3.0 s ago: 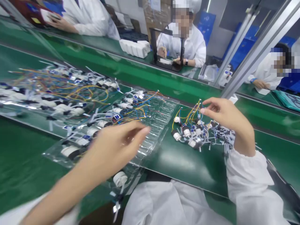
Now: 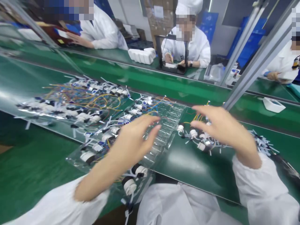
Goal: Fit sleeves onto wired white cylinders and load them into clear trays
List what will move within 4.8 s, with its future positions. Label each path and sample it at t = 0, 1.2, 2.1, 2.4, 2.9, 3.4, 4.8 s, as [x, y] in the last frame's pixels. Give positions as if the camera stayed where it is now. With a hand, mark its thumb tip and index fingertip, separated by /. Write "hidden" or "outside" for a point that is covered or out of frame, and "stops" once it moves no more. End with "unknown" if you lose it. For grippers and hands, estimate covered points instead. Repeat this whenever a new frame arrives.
wired white cylinder: hidden [188, 125] [165, 140] [147, 151] [145, 157] [146, 160] [141, 160]
left hand: [160, 126]/[162, 122] [195, 92]/[195, 95] [128, 77]/[129, 87] [113, 113]/[115, 118] [116, 125]/[118, 128] [71, 147]/[59, 136] [126, 177]/[125, 172]
right hand: [191, 125]/[191, 111] [240, 98]/[236, 92] [155, 139]/[157, 131] [143, 151]/[150, 144] [136, 160]/[141, 158] [141, 162]/[144, 159] [152, 174]/[148, 176]

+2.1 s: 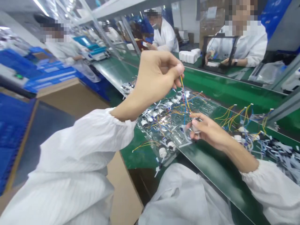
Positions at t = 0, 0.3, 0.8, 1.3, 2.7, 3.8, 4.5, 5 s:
wired white cylinder: [171, 146] [171, 146] [171, 146] [171, 146] [169, 146] [179, 139] stops
wired white cylinder: [195, 127] [178, 132] [175, 137] [175, 140] [173, 136] [184, 133] stops
wired white cylinder: [210, 124] [210, 124] [210, 124] [210, 124] [210, 124] [219, 119] [233, 130] [188, 113]
left hand: [186, 67]/[185, 75] [166, 95]/[166, 99] [164, 106]/[164, 108] [143, 111]/[139, 103] [162, 143]/[162, 141] [153, 140]/[139, 124] [239, 86]/[234, 95] [192, 84]/[185, 86]
right hand: [190, 120]/[191, 117] [177, 129]/[182, 126] [170, 135]/[173, 135] [173, 138]/[175, 138] [180, 148]/[176, 149] [233, 99]/[231, 104] [225, 104]/[222, 85] [191, 118]/[190, 118]

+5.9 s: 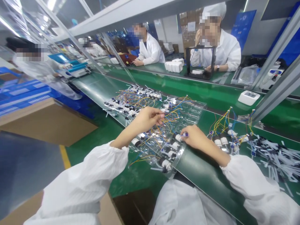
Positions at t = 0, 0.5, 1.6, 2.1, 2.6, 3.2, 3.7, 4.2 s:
wired white cylinder: hidden hidden [215, 139] [213, 121] [187, 126] [181, 133] [184, 134] hidden
left hand: [167, 116]/[165, 119] [162, 118]/[166, 114] [221, 113]/[224, 116] [211, 47]/[213, 46] [167, 91]/[169, 91] [168, 107]/[173, 109] [189, 104]/[192, 101] unknown
right hand: [183, 138]/[181, 138] [183, 139]/[178, 138] [254, 113]/[248, 100] [203, 112]/[202, 112] [184, 127]/[185, 120] [182, 133]/[180, 132] [186, 140]/[185, 132] [276, 99]/[268, 84]

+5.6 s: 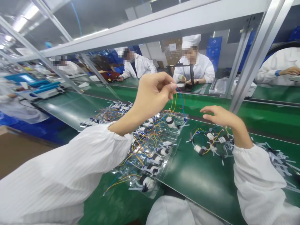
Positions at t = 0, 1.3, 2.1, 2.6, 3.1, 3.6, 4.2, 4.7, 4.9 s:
wired white cylinder: [171, 122] [171, 134] [170, 138] stops
wired white cylinder: [199, 149] [199, 149] [199, 149] [199, 149] [206, 149] [219, 133] [264, 112] [237, 119] [217, 120]
left hand: [173, 87]/[175, 91] [157, 114]/[155, 115] [166, 120]/[167, 115] [187, 137]/[193, 139] [188, 144]/[192, 143] [190, 131]/[192, 134] [197, 114]/[195, 116] [196, 115]/[190, 116] [195, 116]/[189, 118]
right hand: [203, 116]/[199, 114] [170, 136]/[169, 135] [181, 127]/[178, 114] [206, 112]/[203, 105] [206, 121]/[203, 110] [203, 138]/[195, 126] [216, 126]/[207, 112] [217, 133]/[216, 128] [213, 139]/[212, 133]

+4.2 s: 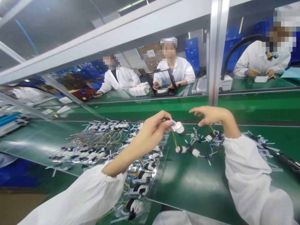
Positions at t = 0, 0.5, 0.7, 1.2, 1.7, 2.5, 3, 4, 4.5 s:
wired white cylinder: [179, 128] [177, 128] [175, 129] [182, 144] [185, 141] [198, 133] [209, 129] [169, 152] [153, 132]
left hand: [171, 121]/[171, 123] [173, 122]/[169, 124] [173, 123]/[169, 125] [174, 141]/[174, 144] [179, 147]/[184, 146] [183, 138]/[184, 130] [195, 146]/[196, 152] [172, 94]/[174, 111] [142, 94]/[148, 98]
right hand: [199, 127]/[190, 114] [203, 132]/[202, 128] [200, 139]/[199, 134] [199, 115]/[199, 113] [187, 103]/[190, 105] [198, 92]/[204, 101] [216, 70]/[225, 84] [171, 100]/[178, 89] [146, 130]/[150, 126]

